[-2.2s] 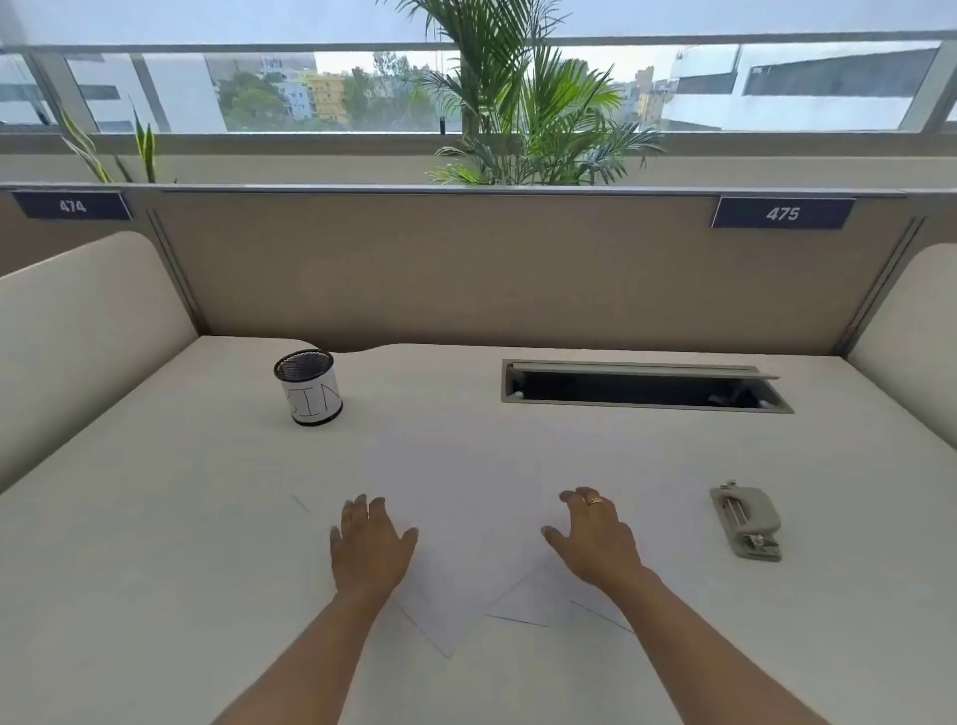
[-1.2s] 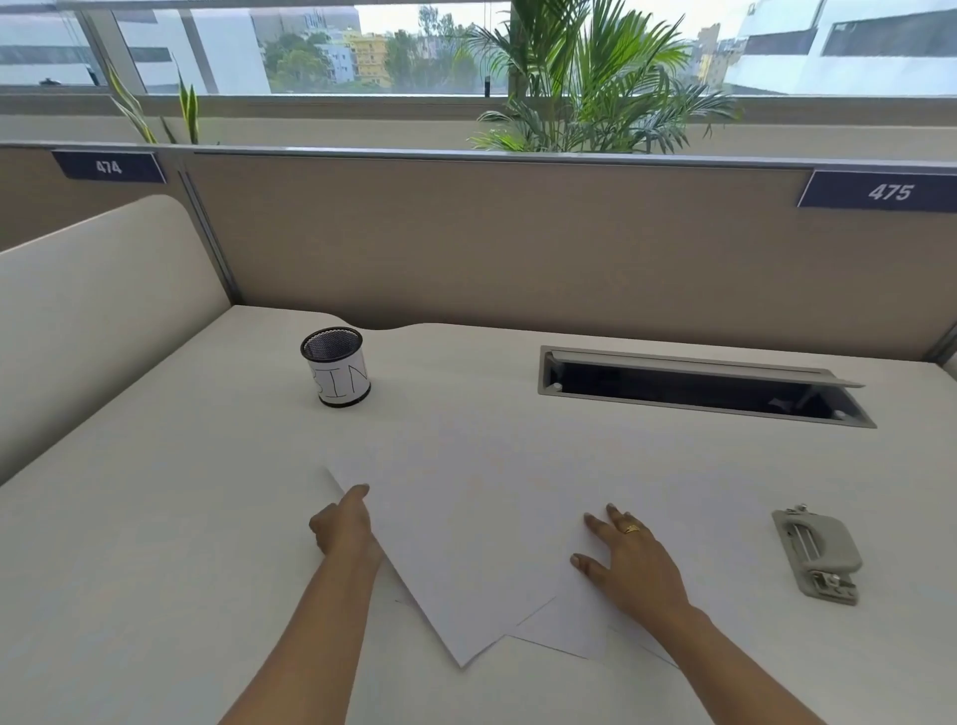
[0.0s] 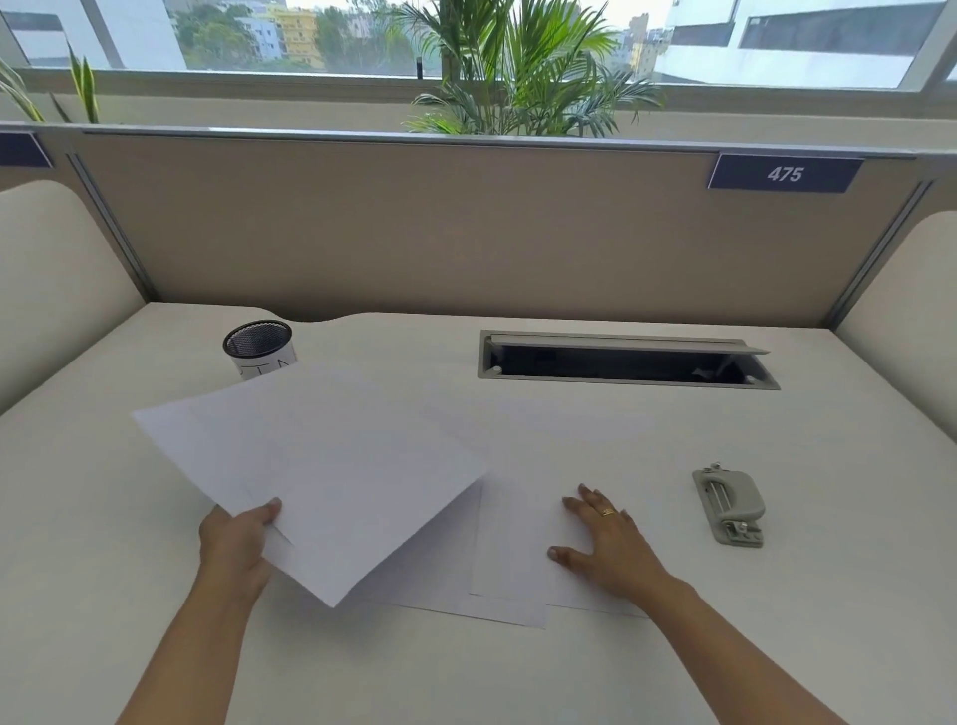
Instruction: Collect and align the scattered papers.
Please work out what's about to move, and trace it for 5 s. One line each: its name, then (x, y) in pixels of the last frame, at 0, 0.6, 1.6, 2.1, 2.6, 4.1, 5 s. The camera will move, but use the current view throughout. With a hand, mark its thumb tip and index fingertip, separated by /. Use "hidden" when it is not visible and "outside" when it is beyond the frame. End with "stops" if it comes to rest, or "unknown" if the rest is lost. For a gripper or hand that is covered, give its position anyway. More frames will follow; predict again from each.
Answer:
white paper sheets: (314, 466) (310, 497) (283, 509) (341, 508) (391, 538) (534, 479) (554, 496)
white paper sheet: (553, 508) (492, 535) (438, 547) (521, 427) (470, 435) hidden hidden
white paper sheet: (441, 568) (441, 568) (441, 568) (441, 568) (441, 568) (441, 568) (241, 440)
left hand: (282, 503)/(266, 486) (270, 520)/(255, 501) (244, 536)/(231, 516) (281, 528)/(274, 505) (368, 509)/(371, 488) (351, 538)/(266, 530) (226, 468)/(212, 468)
right hand: (548, 544)/(564, 490) (506, 533)/(563, 486) (458, 530)/(490, 499) (559, 421)/(577, 397) (519, 428)/(535, 406) (610, 490)/(622, 473) (623, 502)/(644, 466)

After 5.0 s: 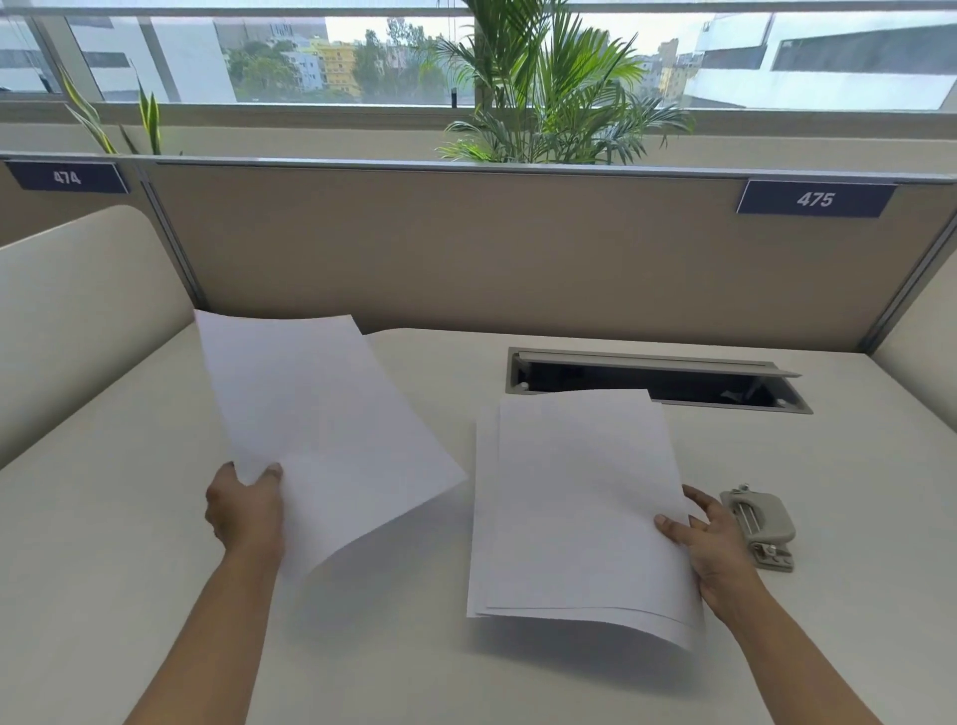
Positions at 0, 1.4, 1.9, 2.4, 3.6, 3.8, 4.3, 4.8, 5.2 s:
white paper sheets: (580, 511) (526, 507) (525, 438) (541, 456) (541, 453) (542, 458) (542, 459) (536, 450) (476, 394)
left hand: (274, 468)/(262, 468) (462, 514)/(464, 483) (465, 495)/(461, 456) (481, 480)/(481, 451) (482, 459)/(482, 441) (489, 458)/(482, 429) (495, 462)/(485, 436) (481, 459)/(481, 444) (430, 435)/(425, 411)
right hand: (650, 519)/(671, 484) (588, 485)/(582, 491) (591, 484)/(588, 458) (598, 478)/(595, 452) (594, 458)/(596, 441) (598, 462)/(599, 432) (600, 463)/(601, 438) (590, 479)/(594, 474) (617, 513)/(609, 500)

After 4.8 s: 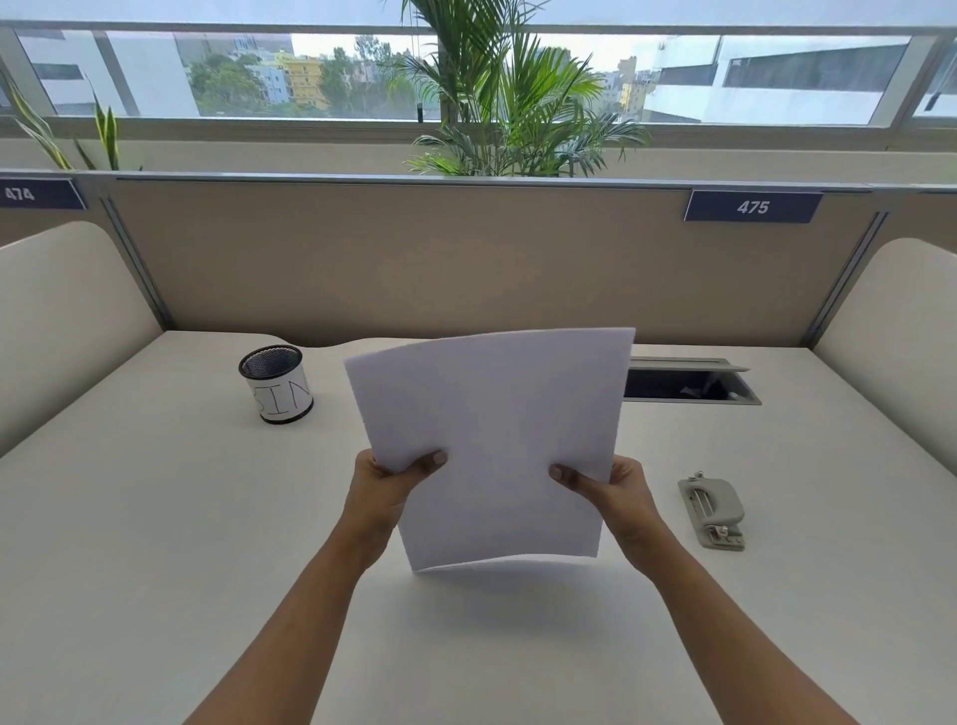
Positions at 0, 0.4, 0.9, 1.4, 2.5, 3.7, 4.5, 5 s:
white paper sheets: (496, 445) (439, 395) (492, 430) (498, 472) (502, 495) (526, 418) (494, 456) (499, 455)
left hand: (444, 456)/(444, 441) (396, 436)/(390, 413) (378, 454)/(365, 430) (400, 504)/(401, 485) (416, 508)/(409, 482) (409, 471)/(399, 442) (445, 486)/(444, 469) (445, 478)/(447, 469)
right hand: (549, 471)/(552, 466) (575, 501)/(568, 490) (595, 474)/(587, 462) (594, 486)/(593, 482) (592, 505)/(597, 490) (576, 457)/(577, 437) (549, 480)/(553, 467) (555, 474)/(556, 468)

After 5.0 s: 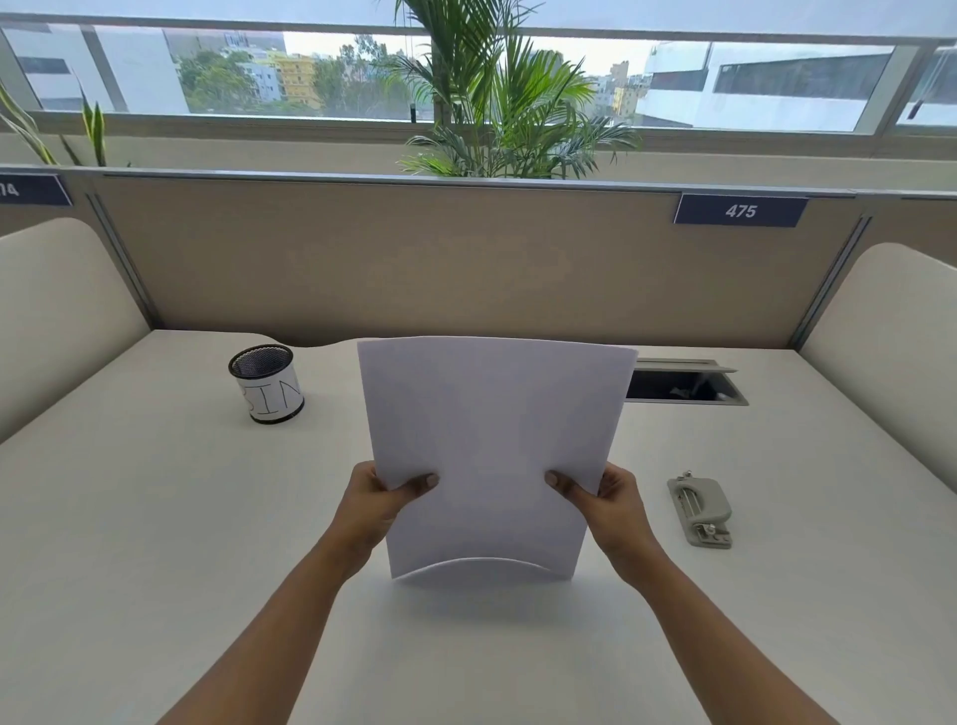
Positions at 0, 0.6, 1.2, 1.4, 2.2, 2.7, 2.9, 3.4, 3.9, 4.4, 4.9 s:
white paper sheets: (490, 454) (447, 413) (456, 416) (482, 427) (484, 480) (489, 491) (491, 487) (491, 491) (476, 466) (475, 462) (491, 515)
left hand: (437, 477)/(439, 468) (408, 453)/(409, 436) (404, 459)/(389, 431) (355, 461)/(349, 434) (387, 507)/(387, 488) (393, 505)/(392, 485) (392, 494)/(393, 482) (399, 498)/(399, 485) (392, 499)/(391, 484) (434, 507)/(420, 501) (436, 537)/(426, 523)
right hand: (547, 473)/(547, 468) (559, 507)/(558, 496) (554, 481)/(549, 467) (589, 477)/(580, 471) (581, 500)/(578, 483) (582, 504)/(586, 487) (583, 493)/(586, 484) (583, 502)/(586, 490) (602, 510)/(598, 506) (558, 496)/(526, 500) (555, 514)/(540, 502)

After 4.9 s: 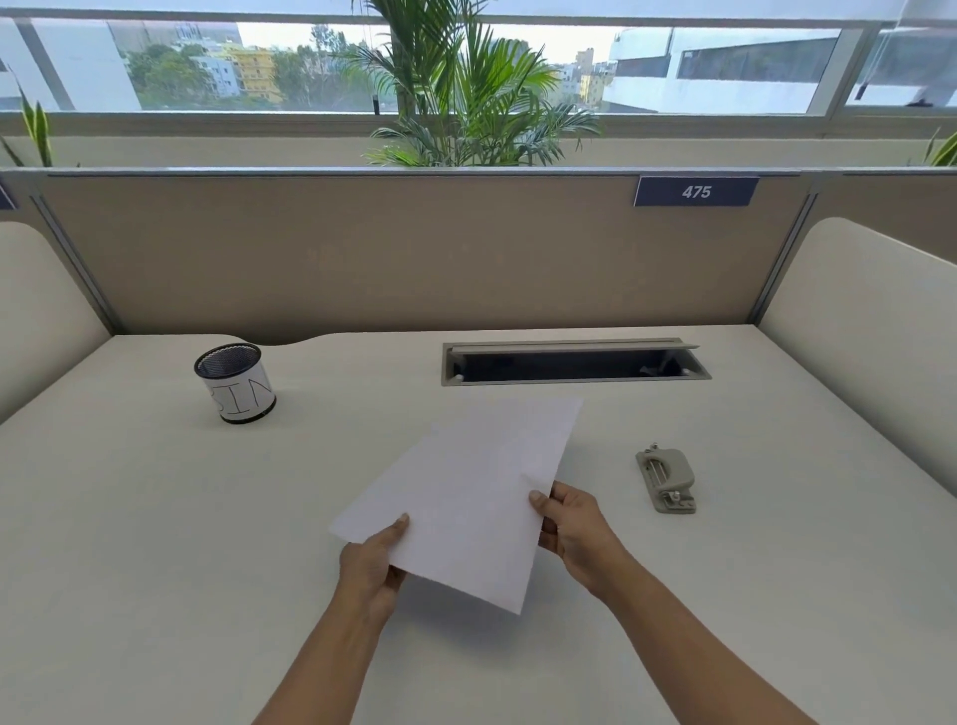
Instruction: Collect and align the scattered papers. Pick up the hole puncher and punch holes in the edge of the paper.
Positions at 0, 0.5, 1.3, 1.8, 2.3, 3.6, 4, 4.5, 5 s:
white paper sheets: (467, 496) (485, 529) (478, 490) (479, 490) (466, 489) (466, 459) (465, 465) (462, 458) (470, 467)
grey hole puncher: (667, 478) (667, 478) (668, 475) (666, 477) (621, 479) (592, 484) stops
left hand: (414, 521)/(404, 509) (430, 505)/(442, 525) (433, 495)/(431, 490) (436, 495)/(435, 490) (423, 496)/(426, 490) (416, 466)/(421, 457) (416, 469)/(421, 460) (411, 467)/(416, 460) (420, 471)/(423, 465)
right hand: (528, 491)/(513, 481) (553, 507)/(537, 501) (672, 459)/(675, 456) (676, 465)/(678, 485) (630, 477)/(625, 481) (601, 479)/(595, 479) (602, 485)/(596, 485) (605, 485)/(598, 483) (595, 486)/(588, 486)

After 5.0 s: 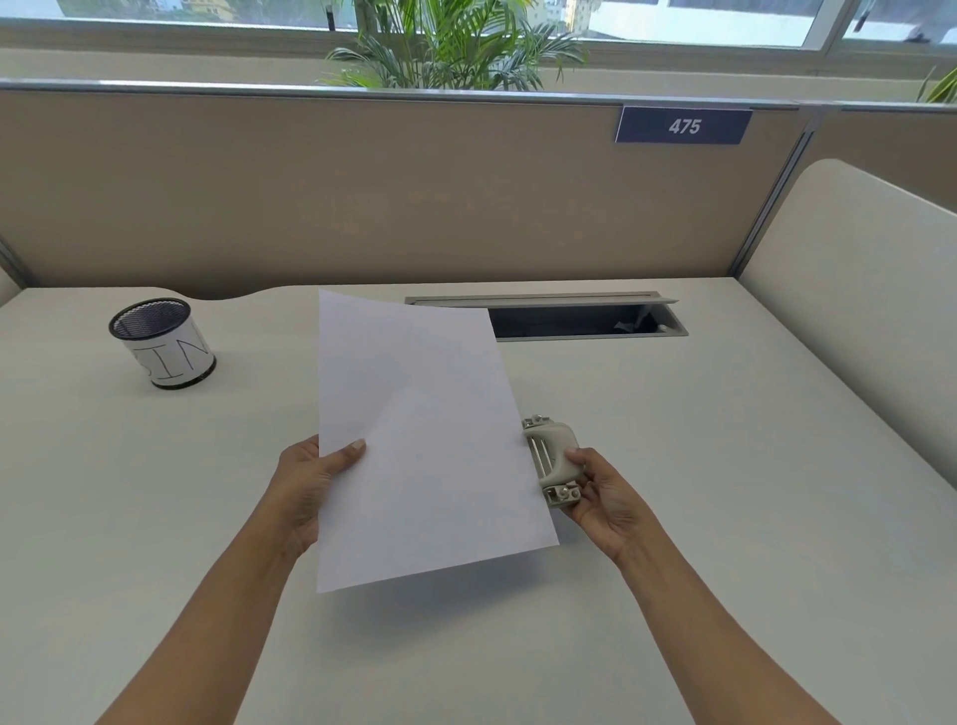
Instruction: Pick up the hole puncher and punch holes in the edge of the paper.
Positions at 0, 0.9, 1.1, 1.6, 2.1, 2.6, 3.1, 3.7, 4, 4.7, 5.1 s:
white paper sheets: (423, 438) (428, 435) (431, 435) (430, 457) (440, 485) (444, 482) (445, 479) (444, 486) stops
grey hole puncher: (553, 460) (544, 458) (543, 459) (536, 465) (526, 480) (532, 475) (532, 462) (527, 456) stops
left hand: (366, 443)/(370, 437) (369, 442)/(374, 433) (369, 442)/(374, 433) (371, 461)/(375, 453) (388, 489)/(389, 485) (389, 491)/(390, 485) (394, 483)/(396, 475) (392, 492)/(394, 486) (394, 489)/(390, 481) (462, 471)/(440, 432) (481, 484)/(456, 441)
right hand: (559, 455)/(552, 455) (548, 451)/(543, 453) (547, 451)/(545, 456) (541, 454)/(532, 458) (526, 462)/(529, 458) (540, 460)/(537, 472) (539, 445)/(539, 455) stops

